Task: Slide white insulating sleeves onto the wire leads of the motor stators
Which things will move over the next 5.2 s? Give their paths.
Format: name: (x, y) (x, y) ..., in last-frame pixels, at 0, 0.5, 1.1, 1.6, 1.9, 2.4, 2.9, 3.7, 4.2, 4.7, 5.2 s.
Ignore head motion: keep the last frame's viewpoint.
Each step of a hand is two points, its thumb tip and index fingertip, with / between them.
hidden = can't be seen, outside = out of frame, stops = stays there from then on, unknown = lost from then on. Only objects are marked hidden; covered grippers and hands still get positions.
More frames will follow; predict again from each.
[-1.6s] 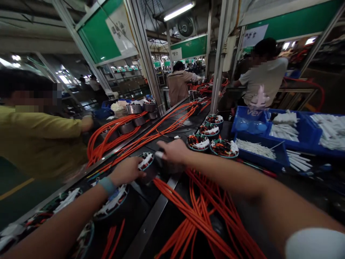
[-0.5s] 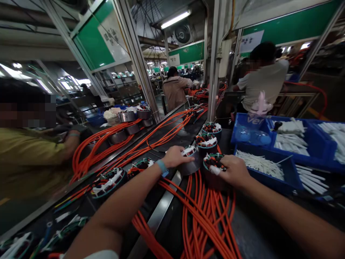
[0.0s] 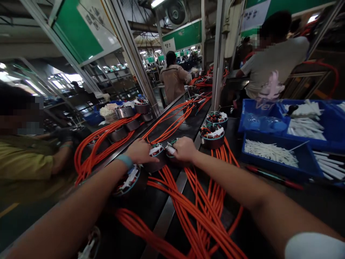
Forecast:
motor stator with orange cables: (155, 157) (128, 163) stops
motor stator with orange cables: (174, 152) (151, 144) (151, 144) (152, 156) (151, 164) stops
motor stator with orange cables: (212, 137) (212, 137) (193, 140) (164, 140) stops
motor stator with orange cables: (217, 120) (213, 124) (210, 128) (177, 128) (174, 128) (169, 165) stops
left hand: (160, 160)/(150, 156) (192, 146)/(188, 132) (192, 144)/(185, 136) (152, 152)/(150, 136) (144, 180)/(138, 156) outside outside unknown

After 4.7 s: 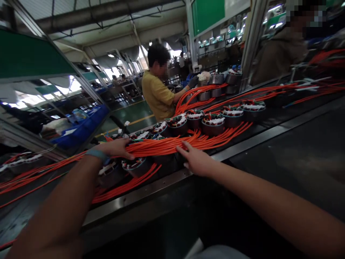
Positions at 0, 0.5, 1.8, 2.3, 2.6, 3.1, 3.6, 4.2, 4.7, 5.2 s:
right hand: (185, 163)/(176, 147) outside unknown

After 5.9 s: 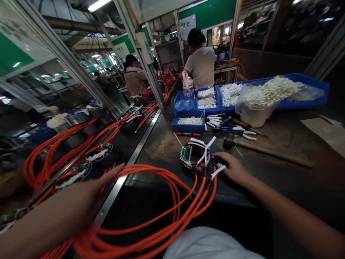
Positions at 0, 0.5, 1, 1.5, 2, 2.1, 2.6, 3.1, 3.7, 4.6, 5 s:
stator with orange cables and loose white-sleeved leads: (196, 158) (199, 158) (198, 156) (189, 159) (185, 162) (183, 162) (183, 159) (183, 158) (184, 160) (182, 163) (180, 164)
right hand: (222, 166)/(212, 158) (224, 171)/(215, 168) (223, 165)/(218, 160) (229, 149)/(222, 149) (180, 195)/(182, 196) (190, 199)/(192, 202) (197, 159)/(190, 161) (202, 157)/(198, 160) (200, 154)/(199, 158) (205, 157)/(203, 157) (197, 168)/(190, 170)

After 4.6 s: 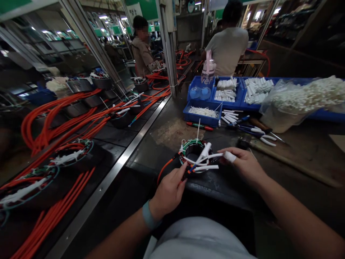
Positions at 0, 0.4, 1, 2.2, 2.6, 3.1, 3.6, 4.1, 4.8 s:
stator with orange cables and loose white-sleeved leads: (195, 156) (195, 157) (192, 157) (194, 151) (197, 149) (197, 154) stops
white cable tie: hidden hidden hidden hidden hidden hidden (225, 186) (216, 186) (207, 168)
left hand: (183, 181)/(188, 162) (182, 172)/(185, 167) (179, 174)/(182, 160) (196, 165)/(199, 162) (197, 163)/(202, 158) (198, 167)/(203, 158) (200, 167)/(205, 160) stops
right hand: (224, 156)/(220, 154) (215, 166)/(206, 167) (211, 166)/(207, 162) (192, 166)/(200, 162) (312, 98)/(327, 92) unknown

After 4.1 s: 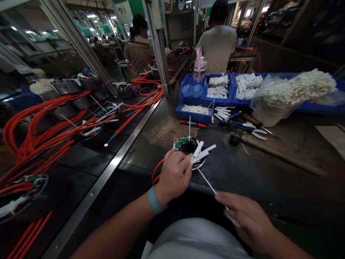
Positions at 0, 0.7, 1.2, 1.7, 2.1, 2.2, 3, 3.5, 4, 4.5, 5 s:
white cable tie: (208, 182) (198, 165) (197, 165) (197, 165) (196, 164) (195, 163) (199, 168) (189, 152) (191, 149) stops
left hand: (190, 164)/(196, 157) (189, 165)/(196, 158) (190, 165)/(199, 158) (189, 166)/(198, 159) (189, 167)/(198, 159) (189, 168)/(198, 160) (194, 169)/(191, 163) (199, 173)/(192, 166) (187, 183)/(187, 163) (192, 172)/(193, 163) (192, 166)/(196, 160)
right hand: (230, 210)/(218, 205) (201, 174)/(201, 171) (198, 172)/(202, 170) (197, 171)/(203, 169) (197, 168)/(202, 168) (198, 166)/(201, 167) (197, 160)/(191, 159) (191, 152)/(194, 157) (180, 196)/(177, 187) (212, 178)/(215, 188) (284, 106)/(287, 100)

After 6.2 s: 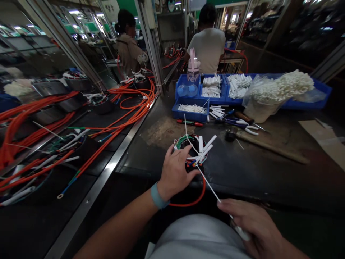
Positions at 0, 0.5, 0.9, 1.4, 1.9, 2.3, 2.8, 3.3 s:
white cable tie: (209, 185) (206, 184) (207, 184) (199, 172) (200, 169) (199, 169) (195, 165) (199, 177)
left hand: (199, 171)/(193, 146) (199, 170)/(193, 146) (199, 170)/(192, 146) (195, 170)/(192, 143) (196, 166)/(198, 160) (195, 167)/(199, 160) (194, 170)/(195, 155) (194, 169)/(192, 159)
right hand: (241, 231)/(232, 226) (234, 226)/(224, 219) (235, 231)/(226, 223) (209, 181)/(202, 179) (206, 179)/(205, 173) (202, 173)/(203, 170) (195, 170)/(201, 174) (195, 163)/(198, 167)

